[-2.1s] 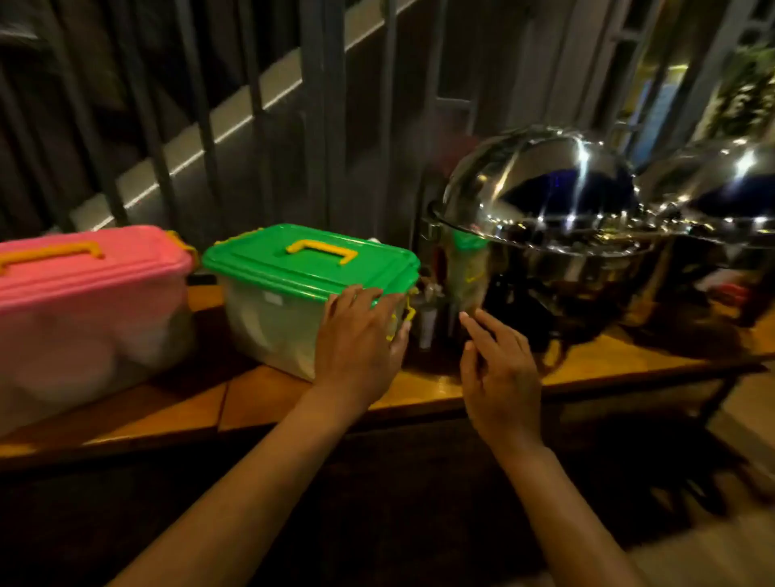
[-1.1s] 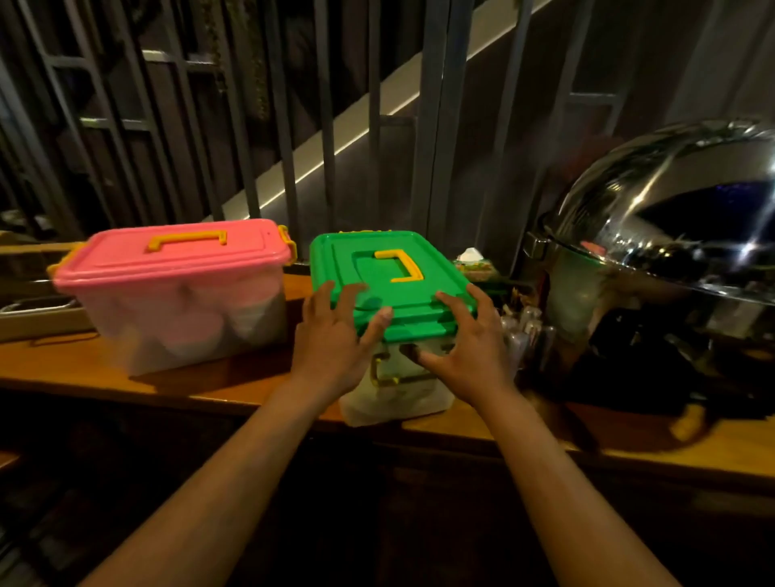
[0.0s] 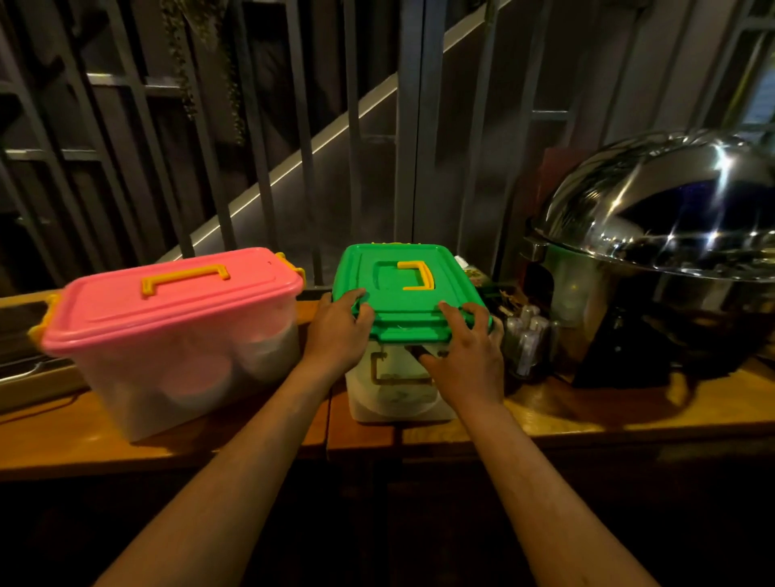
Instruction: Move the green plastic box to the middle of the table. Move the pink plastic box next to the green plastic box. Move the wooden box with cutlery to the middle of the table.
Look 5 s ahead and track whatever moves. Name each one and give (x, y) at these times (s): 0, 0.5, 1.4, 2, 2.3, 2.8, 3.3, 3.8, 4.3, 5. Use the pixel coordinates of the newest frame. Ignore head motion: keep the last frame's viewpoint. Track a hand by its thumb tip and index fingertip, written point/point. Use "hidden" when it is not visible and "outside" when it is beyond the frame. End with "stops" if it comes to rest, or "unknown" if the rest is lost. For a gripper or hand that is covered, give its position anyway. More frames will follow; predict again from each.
plastic box with pink lid: (179, 335) (179, 335) (209, 329) (246, 328) (272, 325) (277, 327) (294, 328) stops
wooden box with black chopsticks: (30, 351) (30, 351) (30, 351) (30, 351) (30, 351) (30, 351) (30, 351) (30, 351) (13, 346) outside
left hand: (362, 304)/(362, 291) (260, 331)/(263, 317) (19, 326)/(25, 283) (196, 348)/(182, 300) (240, 344)/(221, 296) (240, 348)/(219, 299) (108, 368)/(107, 333) outside outside outside
right hand: (412, 348)/(445, 304) (334, 334)/(346, 290) (25, 344)/(73, 320) (207, 345)/(229, 320) (265, 336)/(286, 311) (272, 336)/(289, 312) (165, 342)/(169, 315) outside outside outside

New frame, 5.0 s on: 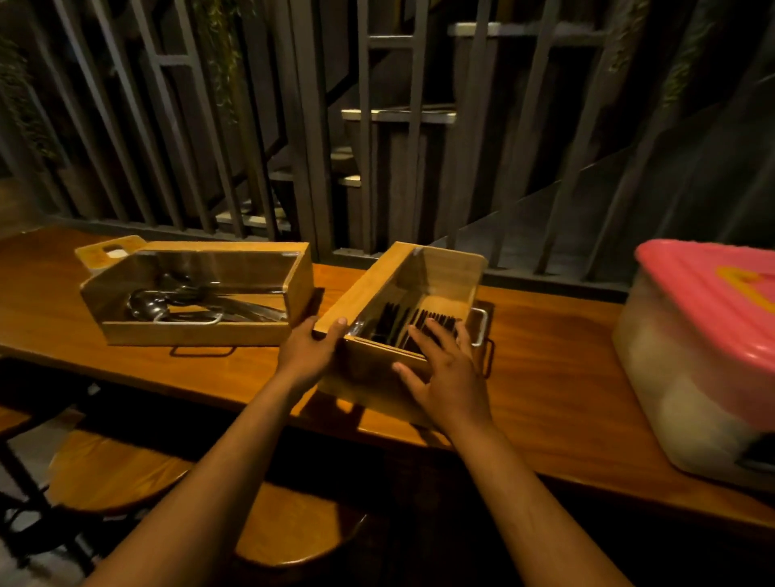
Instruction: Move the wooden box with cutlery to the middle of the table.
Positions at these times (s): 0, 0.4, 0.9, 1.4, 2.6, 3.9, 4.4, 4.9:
wooden box with black chopsticks: (402, 329) (457, 334) (530, 344) (525, 341) hidden (604, 356) stops
wooden box with metal cutlery: (200, 295) (200, 295) (200, 295) (200, 295) (240, 294) (265, 316) (299, 312) (391, 324)
left hand: (345, 314)/(337, 320) (417, 336)/(400, 333) (526, 358)/(497, 350) (531, 361)/(500, 349) (102, 310)/(89, 280) (106, 277)/(116, 274) (161, 290)/(170, 286) (291, 310)/(286, 304)
right hand: (401, 361)/(416, 322) (480, 383)/(499, 341) (599, 405)/(613, 361) (609, 406)/(622, 361) (167, 308)/(178, 281) (98, 324)/(132, 287) (179, 334)/(213, 295) (323, 360)/(353, 316)

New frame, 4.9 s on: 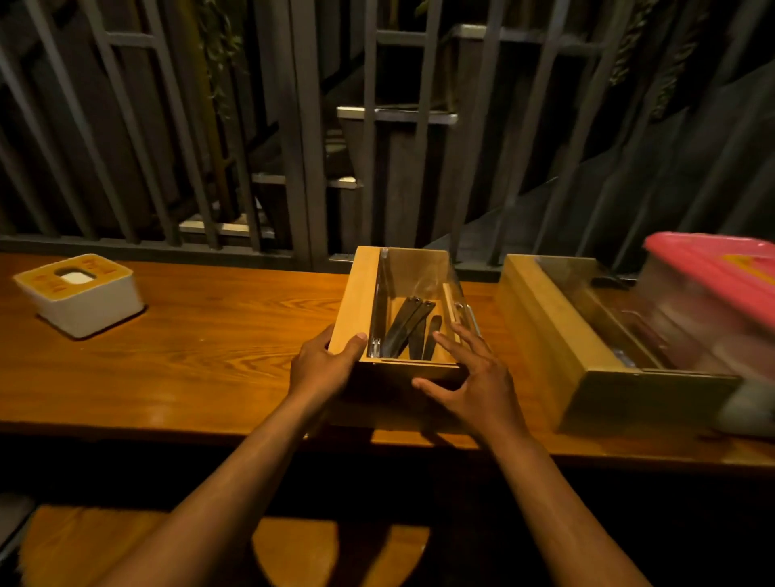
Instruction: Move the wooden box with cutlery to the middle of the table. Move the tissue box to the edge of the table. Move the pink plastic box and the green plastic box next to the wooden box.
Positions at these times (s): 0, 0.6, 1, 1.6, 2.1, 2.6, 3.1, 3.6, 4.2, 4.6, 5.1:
wooden box with metal cutlery: (406, 329) (452, 332) (451, 332) (473, 336) stops
white tissue box with orange top: (81, 295) (81, 295) (81, 295) (81, 295) (73, 289) (140, 311) (282, 341) (334, 321) (350, 271) stops
left hand: (360, 329)/(341, 322) (432, 333)/(407, 325) (414, 332)/(393, 319) (142, 335)/(132, 312) (82, 302)/(62, 273) (129, 335)/(128, 303) (277, 373)/(285, 334) (318, 347)/(317, 317) (333, 301)/(336, 265) (336, 290)/(340, 258) (372, 299)/(375, 275)
right hand: (415, 380)/(434, 328) (490, 382)/(505, 332) (482, 355)/(493, 323) (211, 334)/(217, 302) (120, 328)/(136, 303) (154, 342)/(167, 309) (292, 370)/(303, 336) (350, 351)/(350, 316) (356, 308)/(363, 268) (361, 303)/(364, 261) (406, 297)/(405, 268)

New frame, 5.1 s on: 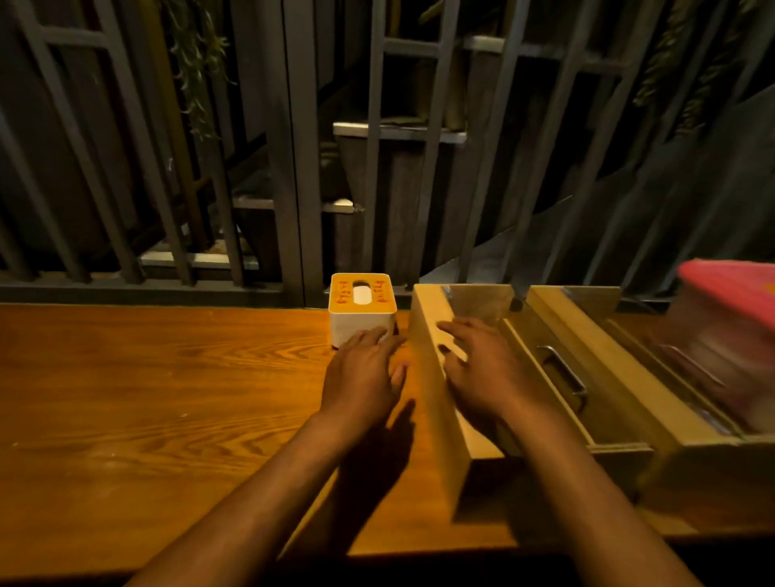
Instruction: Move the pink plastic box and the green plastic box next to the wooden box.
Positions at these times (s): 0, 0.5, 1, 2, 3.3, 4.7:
plastic box with pink lid: (729, 333) (729, 333) (729, 333) (729, 333) (729, 333) outside
wooden box with black chopsticks: (648, 387) (648, 387) (648, 387) (648, 387) (603, 354) (607, 350)
wooden box with metal cutlery: (509, 387) (503, 389) (480, 367) (470, 343) (484, 354) (484, 354)
left hand: (413, 363)/(411, 330) (542, 460)/(519, 400) (504, 421)/(488, 369) (481, 386)/(467, 341) (679, 398)/(649, 357) outside
right hand: (455, 359)/(448, 321) (578, 481)/(568, 384) (543, 435)/(537, 355) (522, 396)/(521, 335) (683, 409)/(680, 351) outside

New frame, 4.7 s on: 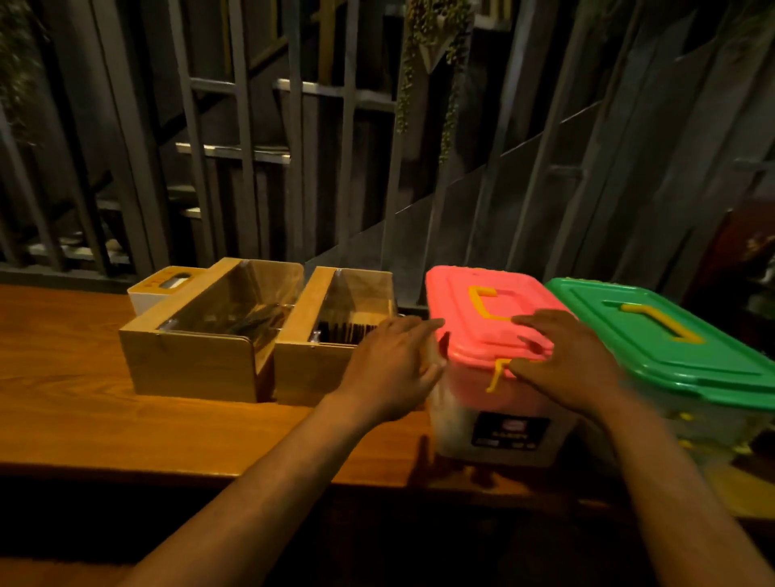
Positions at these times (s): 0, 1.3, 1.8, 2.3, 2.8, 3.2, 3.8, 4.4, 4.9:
plastic box with green lid: (660, 363) (660, 363) (660, 363) (660, 363) (660, 363) (660, 363) (660, 363) (653, 374) (629, 360)
plastic box with pink lid: (496, 357) (465, 342) (459, 326) (460, 326) (463, 321) stops
left hand: (448, 360)/(445, 315) (508, 360)/(472, 306) (485, 335)/(457, 292) (487, 330)/(454, 291) (470, 326)/(459, 297) (470, 323)/(461, 288) (573, 353)/(558, 320) (733, 404)/(670, 359) (702, 382)/(642, 341)
right hand: (503, 365)/(510, 321) (521, 365)/(511, 319) (496, 343)/(494, 300) (496, 341)/(501, 295) (507, 343)/(521, 294) (507, 338)/(517, 293) (638, 354)/(644, 324) (765, 414)/(726, 357) (727, 393)/(697, 340)

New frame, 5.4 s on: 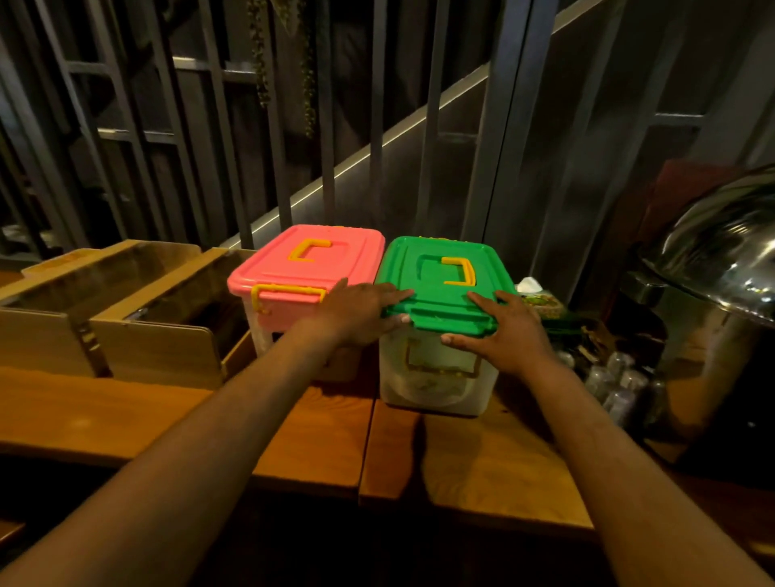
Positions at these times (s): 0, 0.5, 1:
right hand: (447, 336)/(473, 293) (446, 320)/(469, 280) (444, 320)/(480, 283)

